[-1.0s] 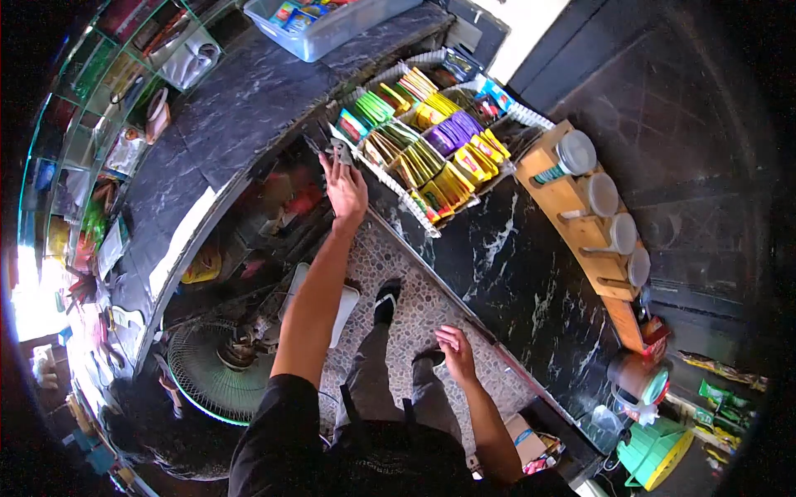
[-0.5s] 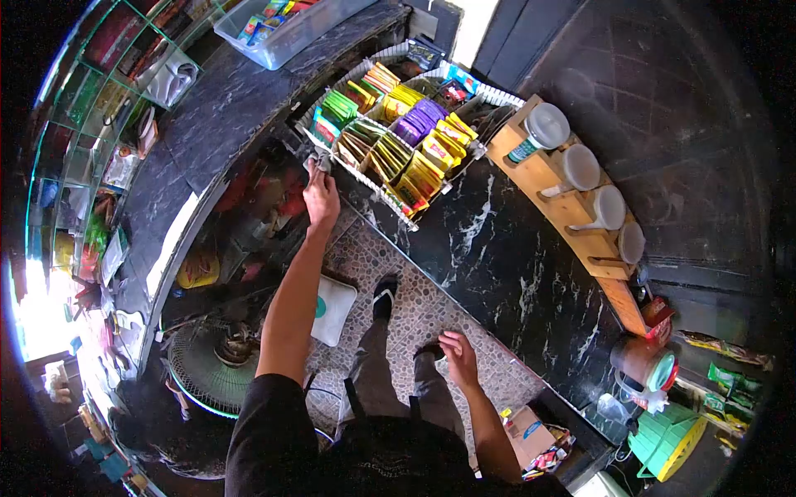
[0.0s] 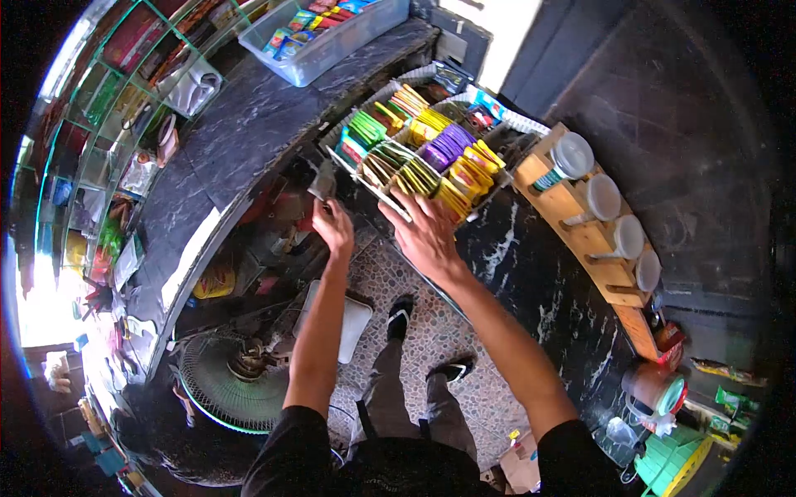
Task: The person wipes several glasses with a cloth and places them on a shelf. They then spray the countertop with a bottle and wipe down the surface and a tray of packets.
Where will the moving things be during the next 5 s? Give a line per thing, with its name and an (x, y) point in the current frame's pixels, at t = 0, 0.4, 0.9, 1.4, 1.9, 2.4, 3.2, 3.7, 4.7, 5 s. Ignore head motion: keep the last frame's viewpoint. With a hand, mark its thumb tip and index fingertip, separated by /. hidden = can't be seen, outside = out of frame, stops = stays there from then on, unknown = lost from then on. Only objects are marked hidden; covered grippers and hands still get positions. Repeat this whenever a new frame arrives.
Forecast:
small grey cloth: (323, 184) (344, 186) (379, 238) (397, 253) (323, 174) (339, 197) (373, 232) (408, 274) (354, 215) (381, 244)
left hand: (330, 197)/(329, 192) (349, 202)/(343, 181) (400, 255)/(400, 234) (376, 246)/(378, 243) (332, 184)/(332, 164) (356, 216)/(350, 189) (393, 256)/(386, 223) (413, 296)/(423, 273) (368, 230)/(365, 209) (392, 264)/(392, 241)
right hand: (400, 228)/(386, 204) (380, 194)/(363, 174) (381, 192)/(359, 174) (386, 197)/(359, 178) (386, 199)/(358, 175) (385, 197)/(358, 174) (381, 196)/(354, 175) (383, 196)/(352, 176) (382, 196)/(358, 176) (381, 201)/(363, 184)

